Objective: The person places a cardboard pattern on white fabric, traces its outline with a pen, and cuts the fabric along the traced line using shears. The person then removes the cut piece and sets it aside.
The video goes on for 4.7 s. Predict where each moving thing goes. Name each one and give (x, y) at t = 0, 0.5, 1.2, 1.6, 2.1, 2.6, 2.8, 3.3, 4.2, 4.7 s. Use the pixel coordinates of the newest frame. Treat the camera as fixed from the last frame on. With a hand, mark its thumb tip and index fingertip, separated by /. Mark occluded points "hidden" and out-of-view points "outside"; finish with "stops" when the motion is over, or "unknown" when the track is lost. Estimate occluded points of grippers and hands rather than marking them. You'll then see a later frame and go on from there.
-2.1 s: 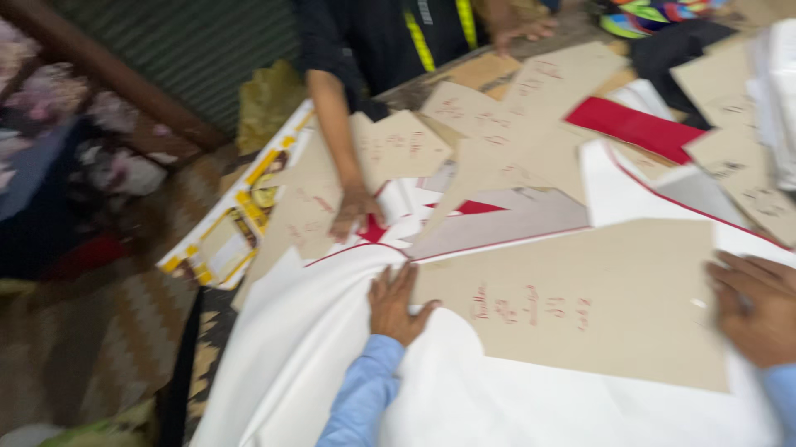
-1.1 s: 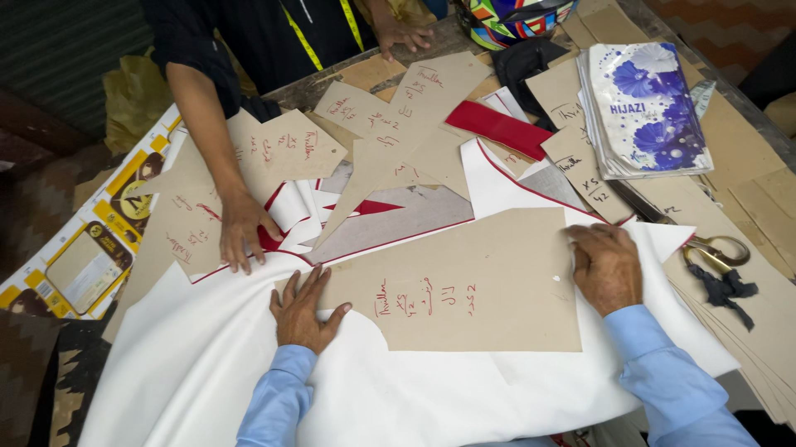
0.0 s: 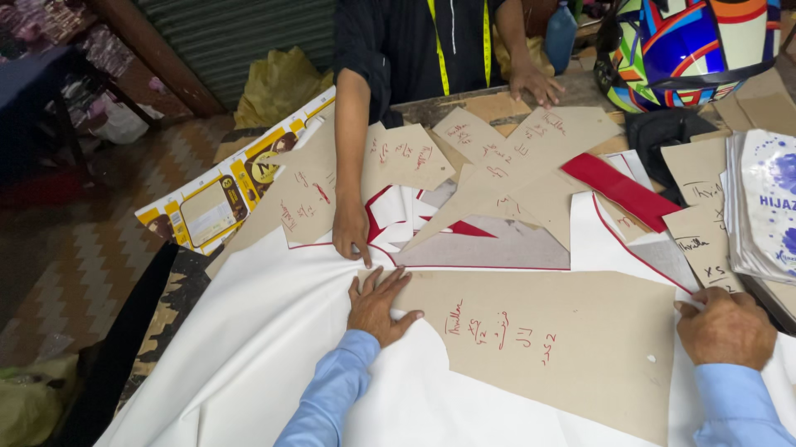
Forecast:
large cardboard pattern with curved cutout: (529, 333) (528, 333) (529, 327) (530, 325) (528, 323) (531, 324) (529, 326) (526, 324) (523, 321) (526, 315)
left hand: (420, 313)/(406, 271) (421, 320)/(405, 279) (383, 286)/(339, 276) (380, 287)/(344, 283) (379, 286)/(342, 277) (378, 287)/(346, 278) (379, 288)/(348, 279) (381, 289)/(349, 278) (385, 289)/(357, 279) (392, 294)/(369, 279)

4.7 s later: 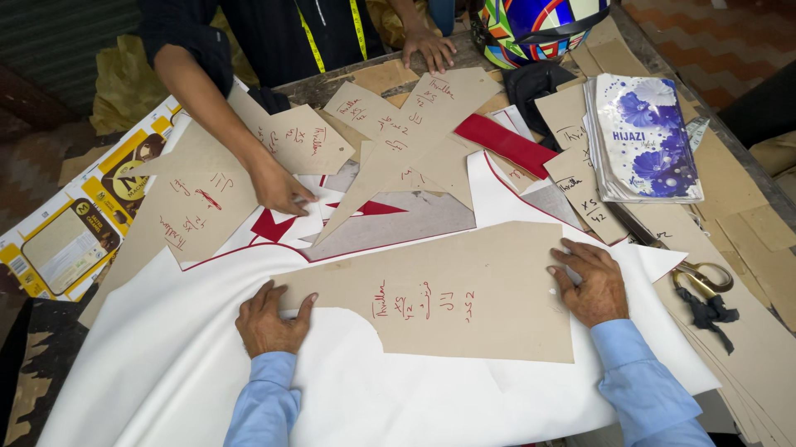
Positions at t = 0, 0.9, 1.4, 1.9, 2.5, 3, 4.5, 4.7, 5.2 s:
large cardboard pattern with curved cutout: (446, 289) (446, 291) (446, 297) (453, 303) (449, 306) (448, 298) (448, 303) (447, 296) (440, 292)
large white fabric sheet with red backing: (361, 370) (361, 370) (361, 370) (347, 394) (357, 390) (357, 380) (357, 380) (357, 380) (367, 362)
left hand: (313, 299)/(284, 289) (327, 308)/(300, 273) (320, 304)/(298, 268) (242, 273)/(232, 243) (262, 260)/(250, 256) (315, 312)/(311, 279) (321, 319)/(327, 280) (323, 312)/(328, 277) (323, 307)/(327, 273)
right hand: (552, 270)/(555, 252) (551, 272)/(552, 255) (552, 278)/(557, 265) (551, 281)/(555, 270) (552, 280)/(555, 261) (554, 282)/(557, 263) (637, 255)/(637, 240) (640, 249)/(642, 232) (631, 282)/(679, 256)

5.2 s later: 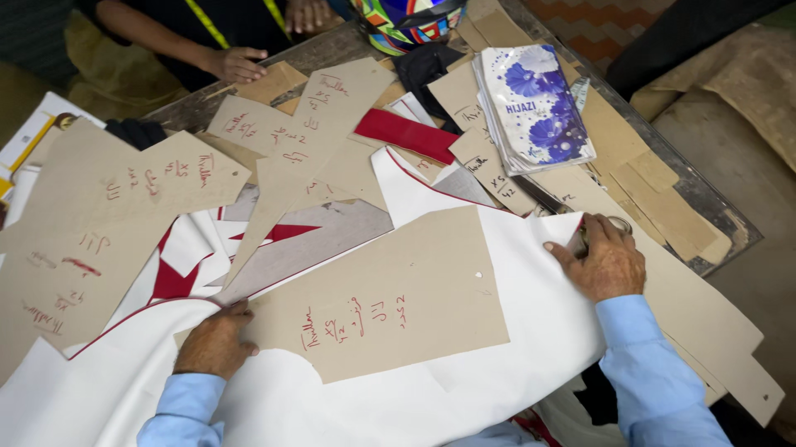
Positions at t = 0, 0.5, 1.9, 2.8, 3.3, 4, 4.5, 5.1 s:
large cardboard pattern with curved cutout: (377, 302) (369, 300) (368, 314) (378, 317) (377, 317) (369, 312) (373, 318) (366, 325)
large white fabric sheet with red backing: (311, 401) (310, 399) (291, 421) stops
teal pen-like cutter: hidden hidden (536, 234) (556, 272) (487, 315) (532, 284) (535, 261) (491, 265)
left hand: (252, 354)/(250, 315) (249, 354)/(248, 315) (246, 366)/(244, 325) (250, 369)/(250, 328) (252, 367)/(251, 326) (460, 306)/(452, 262) (474, 319)/(455, 238) (456, 321)/(443, 239)
right hand: (551, 251)/(587, 217) (551, 283)/(578, 279) (565, 253)/(563, 235) (555, 299)/(551, 295) (491, 304)/(484, 287) (521, 298)/(520, 276) (545, 259)/(532, 262) (489, 258)/(491, 249)

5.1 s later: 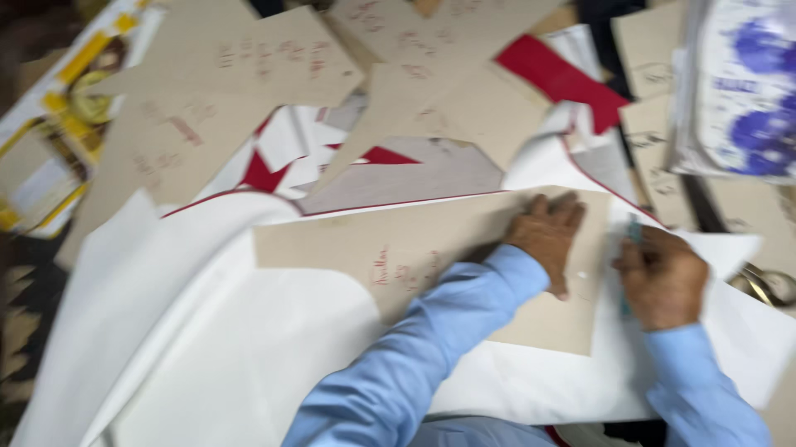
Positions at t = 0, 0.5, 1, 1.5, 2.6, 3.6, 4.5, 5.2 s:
large cardboard pattern with curved cutout: (460, 264) (473, 259) (480, 258) (482, 259) (486, 262) (480, 260) (473, 257) (472, 257)
teal pen-like cutter: (631, 255) (640, 222) (634, 244) (629, 333) (618, 409) (622, 315) (616, 316) (615, 318)
left hand: (561, 298)/(582, 205) (578, 308)/(615, 205) (581, 309)/(617, 204) (582, 310)/(621, 204) (581, 310)/(622, 206) (345, 260)/(324, 233) (331, 259)/(309, 240) (327, 257)/(307, 238)
right hand: (632, 246)/(638, 237) (633, 229)/(646, 212) (630, 244)/(636, 227) (622, 331)/(632, 310) (614, 402)/(623, 384) (606, 312)/(619, 297) (602, 316)/(613, 295) (600, 318)/(607, 296)

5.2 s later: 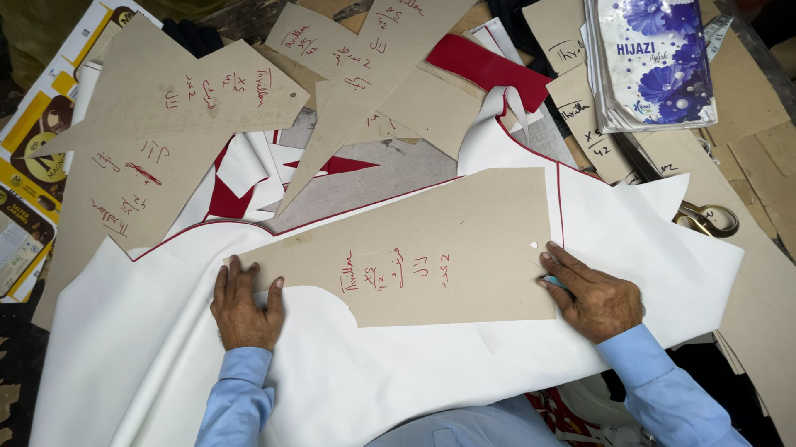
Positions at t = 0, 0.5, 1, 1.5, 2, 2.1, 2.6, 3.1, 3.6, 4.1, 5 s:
large cardboard pattern with curved cutout: (419, 252) (418, 251) (416, 251) (413, 251) (415, 251) (415, 251) (414, 255) (417, 256) (387, 268) (365, 281) (377, 268)
teal pen-like cutter: (555, 281) (556, 281) (557, 279) (580, 273) (614, 262) (614, 263) (612, 264) (602, 259) (218, 217) (188, 219) (232, 191)
left hand: (279, 281)/(255, 267) (280, 279)/(256, 265) (277, 280)/(255, 265) (275, 280)/(254, 265) (275, 282)/(253, 266) (275, 282)/(253, 267) (273, 284)/(250, 268) (270, 286)/(247, 271) (254, 290)/(231, 274) (247, 298)/(225, 282) (245, 296)/(224, 280)
right hand: (543, 284)/(545, 262) (546, 283)/(546, 260) (548, 285)/(541, 259) (553, 275)/(553, 243) (583, 227)/(552, 238) (584, 226)/(552, 239) (581, 227)/(551, 242) (566, 224)/(550, 237) (217, 245)/(218, 218) (184, 243)/(190, 225) (234, 204)/(208, 185)

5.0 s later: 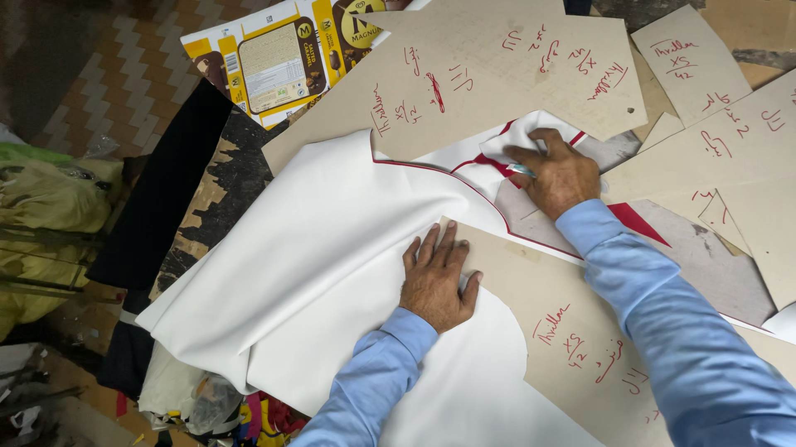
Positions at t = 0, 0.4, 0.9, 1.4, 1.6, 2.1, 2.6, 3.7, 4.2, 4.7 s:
large cardboard pattern with curved cutout: (647, 366) (638, 370) (647, 371) (651, 372) (635, 362) (590, 307) (584, 304) (610, 320) (622, 340) (640, 362)
teal pen-like cutter: (522, 171) (509, 121) (482, 141) (476, 165) (498, 147) (463, 178) (432, 205) (450, 159) (454, 155) hidden
bunch of white and red fabric scraps: (516, 149) (478, 138) (485, 137) (501, 139) (488, 143) (499, 130) stops
left hand: (475, 276)/(462, 245) (474, 278)/(461, 247) (475, 277)/(462, 248) (477, 278)/(465, 249) (475, 273)/(460, 243) (473, 264)/(447, 234) (475, 264)/(449, 233) (486, 276)/(455, 241) (493, 284)/(453, 238) (488, 290)/(450, 238)
right hand: (512, 182)/(508, 152) (501, 141)/(505, 109) (472, 163)/(470, 126) (460, 179)/(473, 170) (471, 170)/(476, 161) (445, 223)/(412, 227) (438, 223)/(421, 231) (454, 197)/(434, 202) (456, 192)/(436, 198) (467, 231)/(458, 220)

